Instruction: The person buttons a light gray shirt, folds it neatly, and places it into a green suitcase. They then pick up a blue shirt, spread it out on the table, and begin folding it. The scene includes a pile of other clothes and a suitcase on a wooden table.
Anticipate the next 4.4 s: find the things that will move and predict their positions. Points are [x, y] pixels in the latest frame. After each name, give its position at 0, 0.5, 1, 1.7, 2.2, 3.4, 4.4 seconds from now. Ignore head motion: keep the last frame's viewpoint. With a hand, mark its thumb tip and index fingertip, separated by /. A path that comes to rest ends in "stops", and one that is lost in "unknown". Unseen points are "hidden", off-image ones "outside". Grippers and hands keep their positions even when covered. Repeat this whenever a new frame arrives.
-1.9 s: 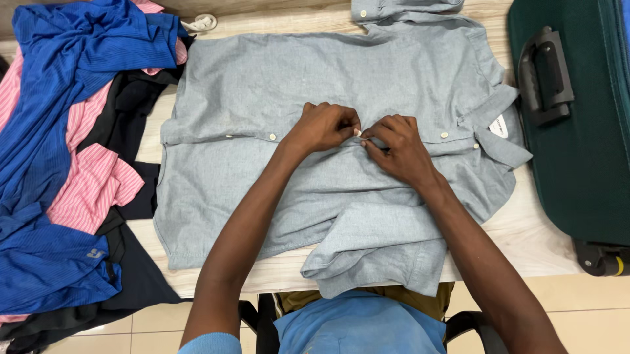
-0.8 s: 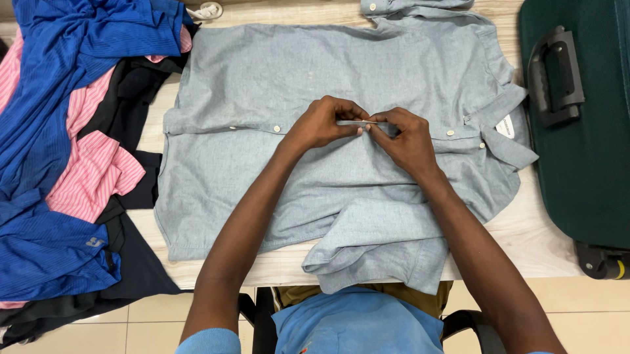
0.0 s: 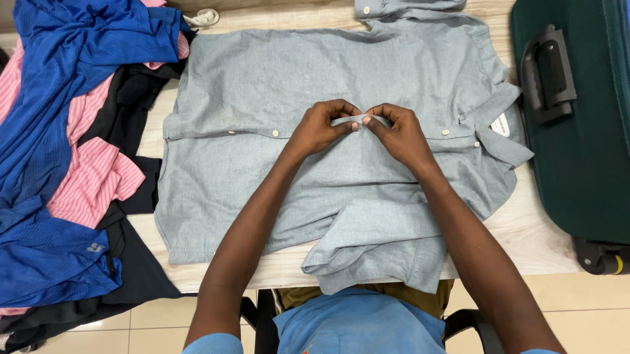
left hand: [359, 128]/[357, 117] [359, 133]/[356, 116] [355, 124]/[349, 107] [358, 120]/[347, 105] [359, 118]/[346, 100] [361, 120]/[354, 109] [364, 124]/[360, 121]
right hand: [363, 118]/[365, 118] [366, 121]/[367, 121] [362, 128]/[368, 119] [361, 131]/[368, 120] [363, 131]/[368, 120] [364, 123]/[368, 115] [365, 131]/[371, 118]

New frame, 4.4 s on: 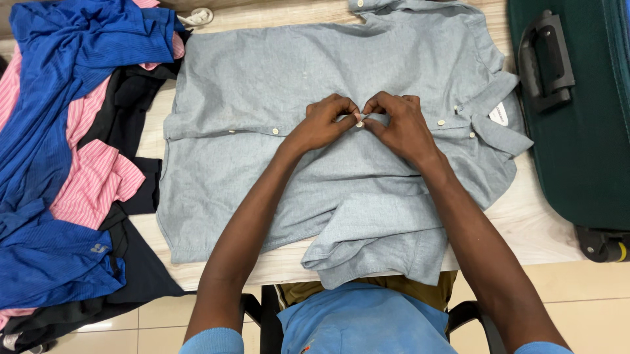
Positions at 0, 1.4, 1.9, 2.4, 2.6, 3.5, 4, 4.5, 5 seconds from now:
left hand: [361, 119]/[357, 117] [320, 128]/[317, 124] [312, 112]/[312, 109] [314, 122]/[315, 116] [317, 121]/[317, 115] [324, 126]/[322, 117] [321, 119]/[324, 114] [320, 118]/[325, 111] [321, 120]/[319, 111]
right hand: [362, 126]/[368, 114] [324, 144]/[321, 137] [322, 135]/[324, 126] [327, 130]/[327, 123] [325, 128]/[327, 120] [326, 124]/[329, 112] stops

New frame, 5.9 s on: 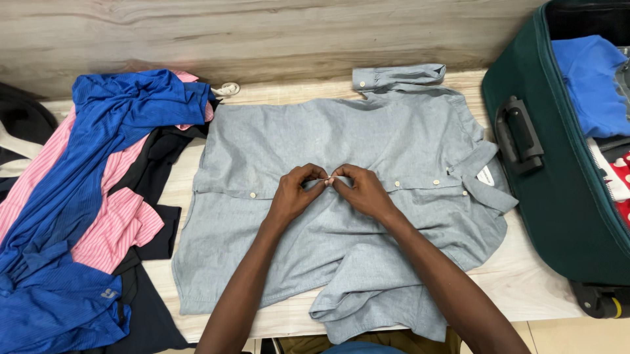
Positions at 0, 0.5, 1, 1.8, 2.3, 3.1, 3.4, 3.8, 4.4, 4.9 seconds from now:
left hand: [329, 182]/[325, 174] [329, 181]/[326, 174] [327, 185]/[327, 179] [325, 176]/[327, 178] [303, 188]/[294, 184] [288, 186]/[290, 176] [280, 177]/[283, 172] stops
right hand: [332, 181]/[332, 182] [331, 180]/[332, 179] [331, 176]/[332, 175] [329, 186]/[331, 179] [327, 189]/[323, 173] [318, 181]/[315, 178] [305, 201]/[306, 183] [291, 192]/[288, 181] [286, 186]/[286, 179] [291, 180]/[290, 172]

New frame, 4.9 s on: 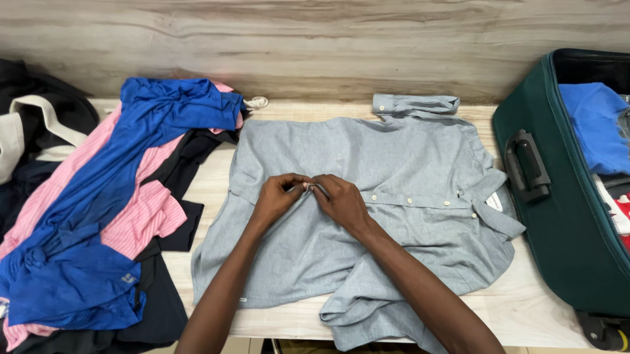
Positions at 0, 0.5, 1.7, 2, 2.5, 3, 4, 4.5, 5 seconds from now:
left hand: [305, 186]/[308, 180] [306, 187]/[307, 180] [307, 186]/[311, 190] [304, 181]/[308, 191] [305, 179]/[310, 185] [305, 179]/[300, 172] [272, 174]/[281, 165] [282, 181]/[286, 166] [281, 179]/[279, 156]
right hand: [313, 189]/[313, 181] [313, 189]/[314, 182] [315, 185]/[314, 186] [314, 185]/[314, 183] [309, 190]/[314, 180] [315, 191]/[318, 185] [294, 200]/[302, 186] [287, 198]/[293, 181] [285, 194]/[291, 186]

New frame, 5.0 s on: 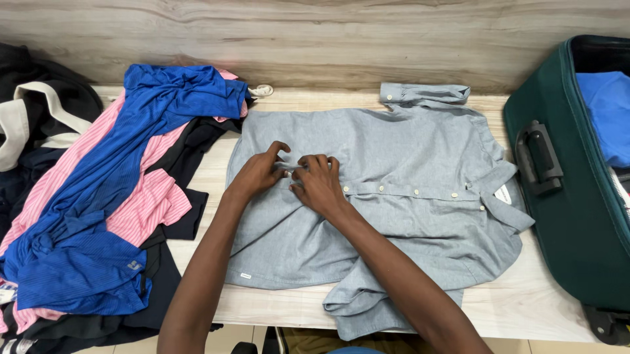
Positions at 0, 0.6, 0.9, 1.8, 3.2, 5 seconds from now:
light gray button-up shirt: [361, 198] [363, 200] [363, 200] [362, 200] [363, 204] [384, 135]
left hand: [287, 173]/[286, 149] [286, 171]/[278, 154] [290, 169]/[277, 155] [293, 180]/[290, 160] [244, 172]/[240, 149] [278, 98]/[288, 75]
right hand: [292, 187]/[297, 179] [291, 178]/[293, 174] [294, 174]/[299, 169] [298, 178]/[299, 174] [410, 192]/[427, 160] [484, 124]/[488, 113]

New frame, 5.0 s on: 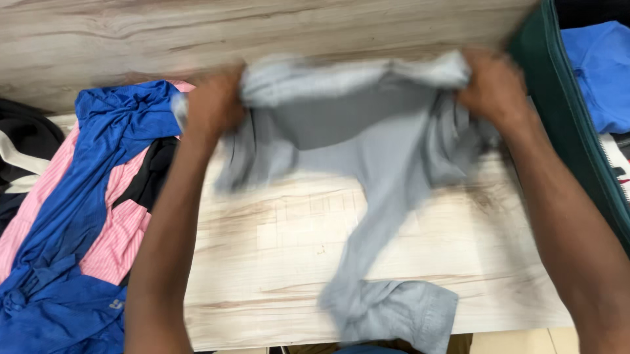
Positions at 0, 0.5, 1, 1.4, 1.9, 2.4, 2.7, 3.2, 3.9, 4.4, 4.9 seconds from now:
light gray button-up shirt: [354, 123] [335, 116] [356, 184] [351, 194] [336, 190] [335, 194] [333, 181] [335, 168] [356, 206] [347, 194] [343, 175]
left hand: [232, 102]/[237, 74] [245, 175]/[235, 149] [264, 250]/[267, 232] [277, 199]/[277, 205] [356, 148]/[347, 120] [362, 175]/[352, 139] [340, 149]/[323, 118] [315, 118]/[301, 100] [360, 262]/[370, 228] [357, 191]/[357, 171] [301, 139]/[277, 110]
right hand: [463, 93]/[466, 80] [464, 184]/[476, 151] [430, 179]/[433, 142] [451, 220]/[456, 198] [403, 86]/[434, 52] [408, 71]/[419, 51] [420, 74]/[418, 64] [409, 166]/[416, 146] [422, 205]/[432, 168] [384, 122]/[399, 90] [401, 167]/[415, 129]

